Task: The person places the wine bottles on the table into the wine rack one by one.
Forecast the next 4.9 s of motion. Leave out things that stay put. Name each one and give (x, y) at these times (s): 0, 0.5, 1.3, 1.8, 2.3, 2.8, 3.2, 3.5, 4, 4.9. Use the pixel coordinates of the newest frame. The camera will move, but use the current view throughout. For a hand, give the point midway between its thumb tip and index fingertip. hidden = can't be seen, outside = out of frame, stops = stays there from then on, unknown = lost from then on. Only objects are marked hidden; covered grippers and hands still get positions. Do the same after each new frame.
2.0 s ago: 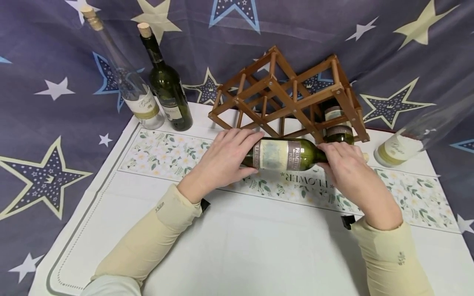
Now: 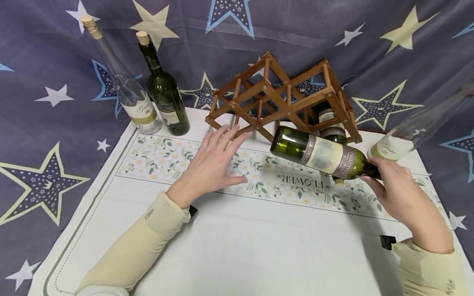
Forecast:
green wine bottle with purple and cream label: (337, 159) (348, 157) (357, 152) (357, 150) (354, 150) (349, 148) (338, 146) (332, 143) (327, 137) (320, 130)
left hand: (241, 158) (231, 161) (225, 162) (223, 163) unknown
right hand: (357, 168) (366, 169) (376, 170) (373, 170) (369, 174) (359, 177) (346, 176) (337, 174) (328, 167) (313, 161)

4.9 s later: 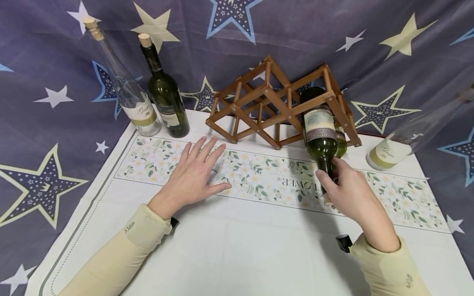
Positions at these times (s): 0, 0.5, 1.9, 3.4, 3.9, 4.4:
green wine bottle with purple and cream label: (321, 134) (319, 127) (317, 117) stops
right hand: (314, 165) (313, 153) (313, 136) (314, 136) (333, 135) (365, 131)

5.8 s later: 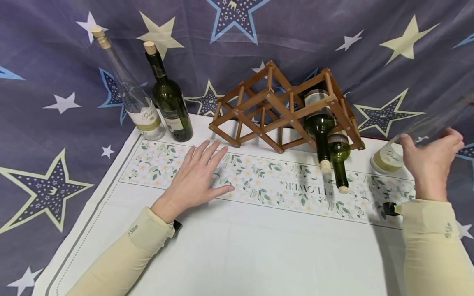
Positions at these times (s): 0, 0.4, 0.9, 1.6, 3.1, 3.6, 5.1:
clear wine bottle with white and gold label: (417, 138) (416, 138) (418, 137) (419, 136) (422, 130) (409, 127) (364, 131)
left hand: (224, 167) (225, 167) (225, 168) (224, 167) (227, 160) (231, 156) (243, 140)
right hand: (420, 131) (414, 133) (411, 134) (410, 136) (411, 133) (397, 133) (358, 129)

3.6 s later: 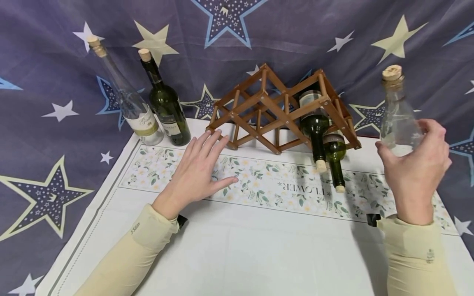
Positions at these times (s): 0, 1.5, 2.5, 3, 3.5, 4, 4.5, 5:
clear wine bottle with white and gold label: (400, 125) (355, 131) (340, 137) (329, 143) (318, 150) (307, 155) (307, 155) (301, 153)
left hand: (227, 158) (238, 143) (254, 142) (261, 150) (268, 157) stops
right hand: (390, 131) (352, 128) (331, 134) (313, 142) (300, 148) (289, 154) (290, 155) (293, 152)

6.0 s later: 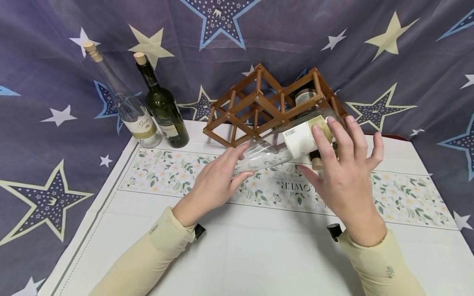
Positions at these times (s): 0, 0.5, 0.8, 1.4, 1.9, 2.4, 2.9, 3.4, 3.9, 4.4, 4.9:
clear wine bottle with white and gold label: (276, 149) (264, 149) (258, 149) (256, 156) (257, 165) (259, 166) (259, 166) (261, 164) (265, 164) (268, 162) (272, 159)
left hand: (245, 158) (235, 162) (231, 166) (228, 174) (230, 183) (233, 187) (237, 186) (242, 186) (249, 189) (253, 185) (257, 187)
right hand: (299, 149) (314, 143) (327, 138) (354, 135) (358, 139) (355, 143) (347, 152) (344, 159) unknown

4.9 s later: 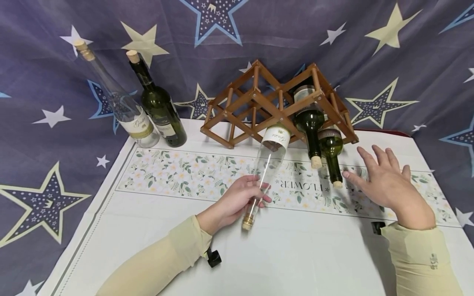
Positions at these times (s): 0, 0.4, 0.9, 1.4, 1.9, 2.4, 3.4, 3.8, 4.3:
clear wine bottle with white and gold label: (270, 158) (273, 155) (275, 152) (276, 149) (276, 145) (276, 140) stops
left hand: (256, 186) (262, 181) (267, 178) (268, 172) (269, 167) (270, 161) (271, 156) (270, 155) (261, 154)

